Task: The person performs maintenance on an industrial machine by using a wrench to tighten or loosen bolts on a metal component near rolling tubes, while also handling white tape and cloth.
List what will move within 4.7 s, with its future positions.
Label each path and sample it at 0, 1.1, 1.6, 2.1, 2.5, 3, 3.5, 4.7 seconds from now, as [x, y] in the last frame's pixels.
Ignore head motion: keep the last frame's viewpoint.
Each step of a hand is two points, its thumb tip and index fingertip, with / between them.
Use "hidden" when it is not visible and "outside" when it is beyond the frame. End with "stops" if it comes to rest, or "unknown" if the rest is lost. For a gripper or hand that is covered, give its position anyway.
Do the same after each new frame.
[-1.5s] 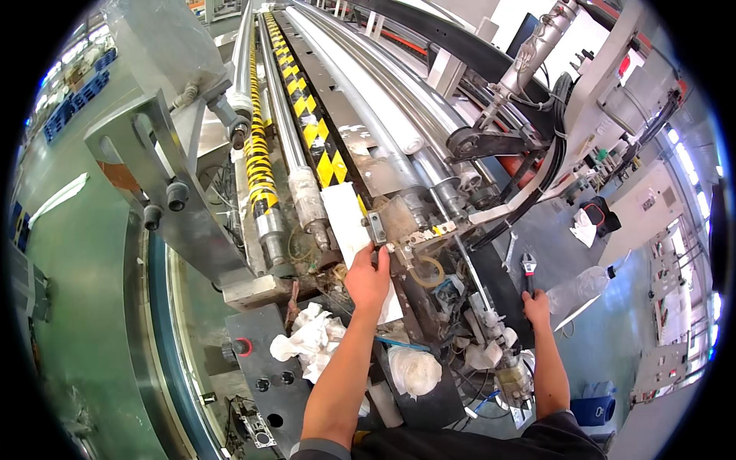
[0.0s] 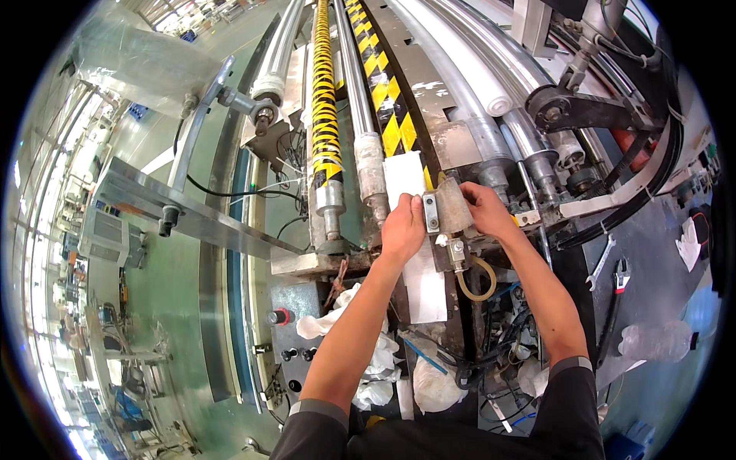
adjustable wrench with black and red handle: [615, 305] [615, 305] [613, 310] [619, 311] [575, 326] [389, 322] [380, 309] [401, 284]
silver open-end wrench: [600, 262] [600, 262] [600, 262] [600, 262] [600, 262] [600, 262] [599, 262] [445, 239]
left hand: [417, 197]/[412, 207] [417, 213]/[416, 216] [418, 223]/[417, 219] [438, 228]/[432, 222] [437, 246]/[425, 234] [387, 289]/[402, 314] [385, 283]/[393, 297] [400, 265]/[403, 283]
right hand: [455, 198]/[452, 196] [459, 197]/[461, 186] [602, 311]/[616, 303] [609, 316]/[619, 317] [562, 341]/[568, 316] [411, 376]/[417, 343] [587, 267]/[597, 271] [444, 242]/[441, 236]

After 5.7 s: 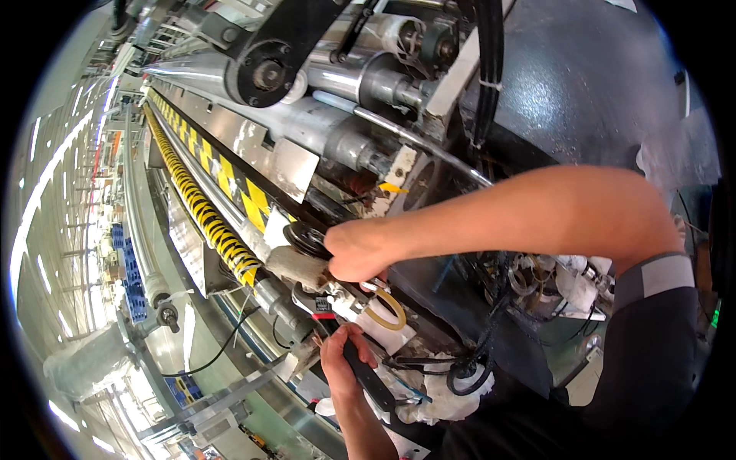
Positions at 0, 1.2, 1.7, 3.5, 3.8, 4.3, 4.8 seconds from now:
adjustable wrench with black and red handle: [346, 346] [354, 313] [354, 313] [330, 304] [325, 305] [292, 309] [234, 318]
silver open-end wrench: [351, 274] [354, 243] [354, 243] [356, 247] [357, 246] [371, 234] [380, 237]
left hand: [338, 330]/[361, 333] [349, 299]/[372, 305] [351, 302]/[374, 307] [327, 294]/[351, 305] [319, 287]/[342, 299] [301, 321]/[299, 321] [257, 315]/[252, 322]
right hand: [349, 269]/[361, 267] [339, 239]/[347, 248] [338, 238]/[342, 249] [337, 240]/[342, 252] [333, 240]/[342, 251] [345, 233]/[347, 243] [354, 235]/[352, 243]

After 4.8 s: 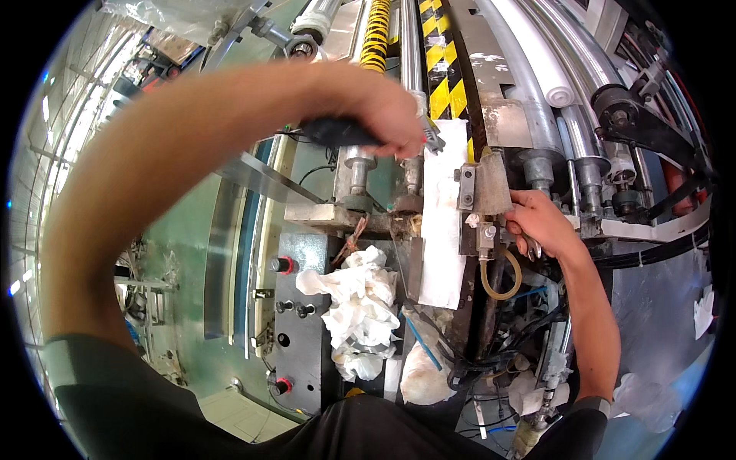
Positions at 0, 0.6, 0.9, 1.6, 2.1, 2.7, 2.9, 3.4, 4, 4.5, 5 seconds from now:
adjustable wrench with black and red handle: [379, 132] [425, 227] [438, 222] [370, 96] [433, 181] [432, 187] [437, 181] [419, 196] [414, 241] [421, 239] [427, 216]
left hand: [404, 158]/[386, 154] [434, 244]/[415, 232] [433, 240]/[423, 230] [418, 111]/[383, 115] [458, 173]/[454, 176] [457, 171]/[456, 180] [458, 172]/[456, 182] [439, 183]/[436, 204] [435, 228]/[439, 239] [445, 224]/[442, 239] [453, 203]/[446, 219]

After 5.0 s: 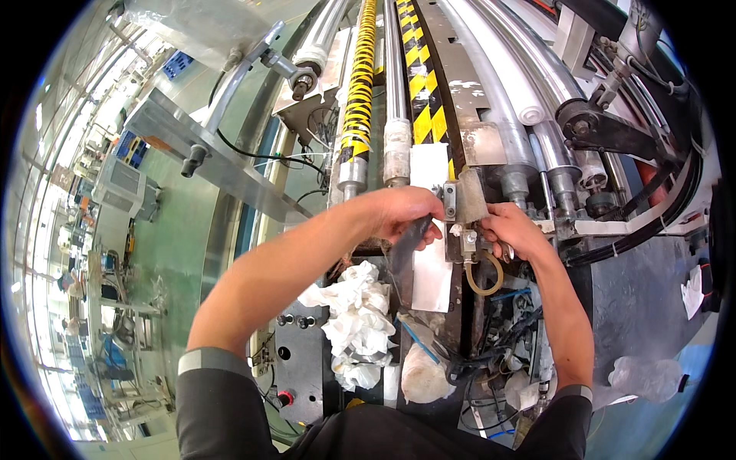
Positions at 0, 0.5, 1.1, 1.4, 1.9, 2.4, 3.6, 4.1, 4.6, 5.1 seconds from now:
adjustable wrench with black and red handle: [419, 228] [431, 183] [419, 141] [416, 138] [406, 155] [354, 228] [423, 245] [426, 237] [405, 210] [387, 156]
silver open-end wrench: [501, 242] [500, 247] [507, 244] [507, 246] [514, 251] [509, 243] [505, 247] [504, 248] stops
left hand: [441, 215]/[436, 230] [442, 201]/[436, 208] [431, 165]/[420, 179] [430, 161]/[419, 178] [424, 177]/[419, 190] [382, 209]/[380, 223] [432, 247]/[419, 246] [434, 237]/[419, 237] [424, 216]/[412, 222] [419, 161]/[411, 173]

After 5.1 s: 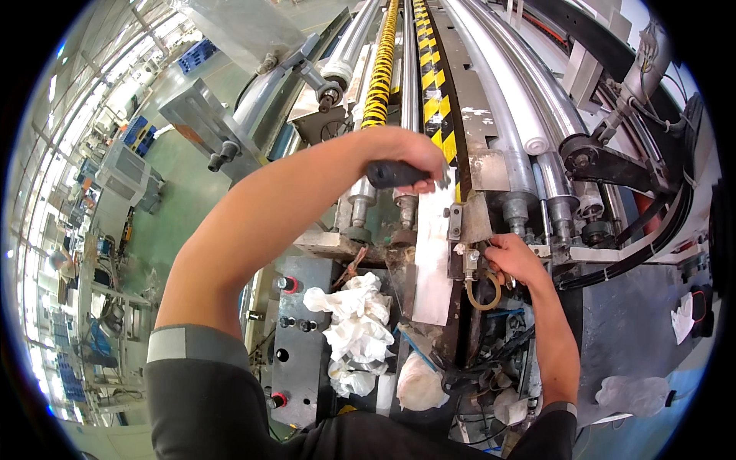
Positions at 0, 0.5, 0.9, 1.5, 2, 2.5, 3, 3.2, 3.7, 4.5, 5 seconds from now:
adjustable wrench with black and red handle: [409, 175] [392, 238] [416, 234] [424, 230] [412, 236] [423, 229] [437, 227] stops
silver open-end wrench: [504, 271] [517, 272] [602, 346] stops
left hand: [438, 183]/[431, 193] [416, 212]/[412, 222] [437, 212]/[430, 217] [440, 209]/[435, 218] [432, 206]/[435, 201] [436, 204]/[440, 211] [449, 207]/[453, 220] [454, 208]/[454, 222] [459, 208]/[455, 221] [459, 211]/[456, 217] [455, 204]/[453, 218]
right hand: [488, 252]/[485, 256] [512, 276]/[501, 260] [598, 342]/[610, 335] [521, 240]/[517, 234] [472, 212]/[468, 219] [474, 213]/[474, 218] [481, 216]/[482, 222] [484, 214]/[478, 220] [488, 219]/[477, 217] [493, 213]/[483, 218] [492, 216]/[483, 216]

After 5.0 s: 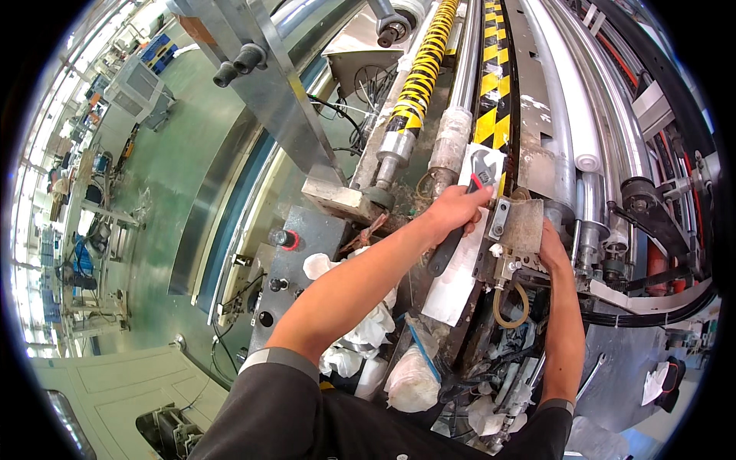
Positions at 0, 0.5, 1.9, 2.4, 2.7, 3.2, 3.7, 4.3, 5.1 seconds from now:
adjustable wrench with black and red handle: [466, 212] [471, 211] [472, 212] [465, 213] [468, 215] [466, 208] [439, 249] [461, 263] [468, 213]
left hand: [492, 193]/[485, 207] [496, 195]/[490, 211] [495, 192]/[486, 212] [491, 189]/[483, 210] [492, 193]/[486, 214] [487, 192]/[476, 215] [460, 241]/[440, 245] [475, 252]/[462, 263] [484, 224]/[480, 223]

